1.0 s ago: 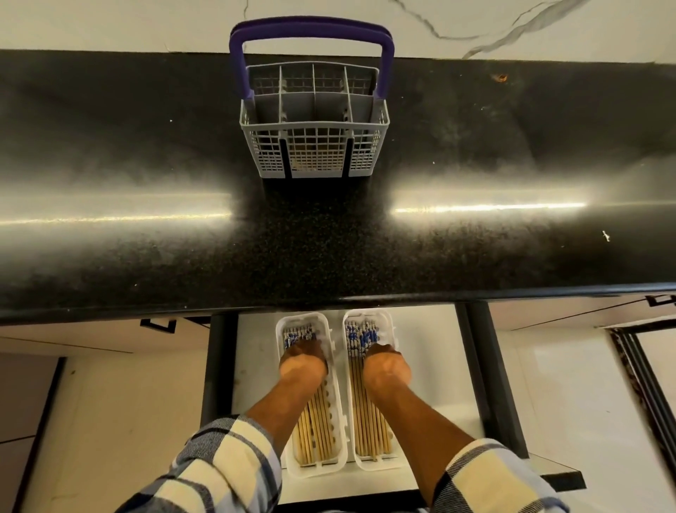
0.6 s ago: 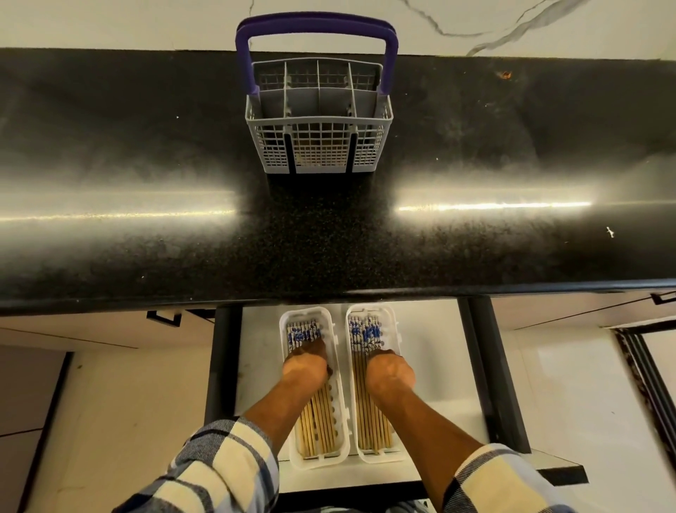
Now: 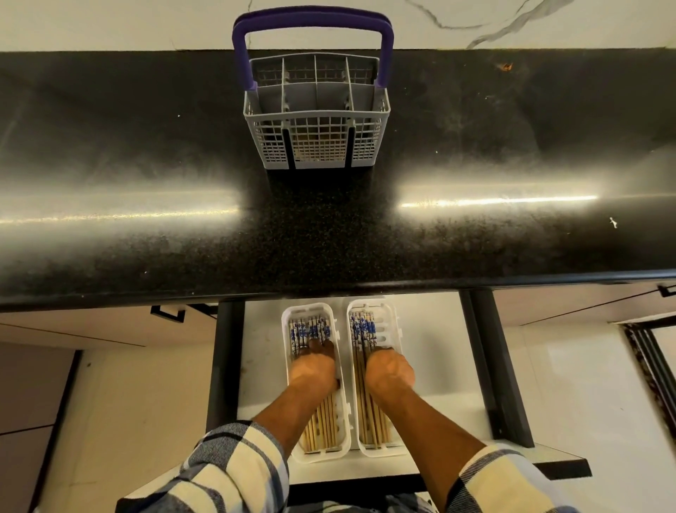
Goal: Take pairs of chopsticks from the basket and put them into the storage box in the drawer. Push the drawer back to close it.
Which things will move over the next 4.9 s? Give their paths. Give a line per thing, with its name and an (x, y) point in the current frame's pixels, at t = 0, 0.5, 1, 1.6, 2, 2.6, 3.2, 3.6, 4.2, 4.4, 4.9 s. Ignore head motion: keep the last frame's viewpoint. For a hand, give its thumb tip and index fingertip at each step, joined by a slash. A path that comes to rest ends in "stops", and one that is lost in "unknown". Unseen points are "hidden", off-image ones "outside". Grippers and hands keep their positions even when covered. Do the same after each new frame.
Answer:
kitchen drawer with black rails: (364, 431) (364, 431) (364, 431) (364, 431) (364, 431) (364, 431) (364, 431) (364, 425) (348, 326) (346, 305) (346, 302)
left hand: (325, 380)/(320, 370) (325, 383)/(319, 373) (324, 382)/(317, 371) (324, 382)/(316, 370) (327, 380)/(322, 376) (301, 382)/(293, 352) (291, 449)/(295, 415) (251, 484)/(240, 435) (294, 349)/(281, 272) (295, 319)/(284, 249) (285, 305)/(284, 246)
right hand: (375, 365)/(377, 366) (368, 366)/(368, 366) (365, 372)/(366, 368) (365, 365)/(368, 356) (364, 372)/(365, 361) (398, 388)/(399, 363) (433, 433)/(432, 399) (468, 502)/(471, 461) (423, 340)/(434, 271) (408, 305)/(418, 247) (403, 294)/(409, 242)

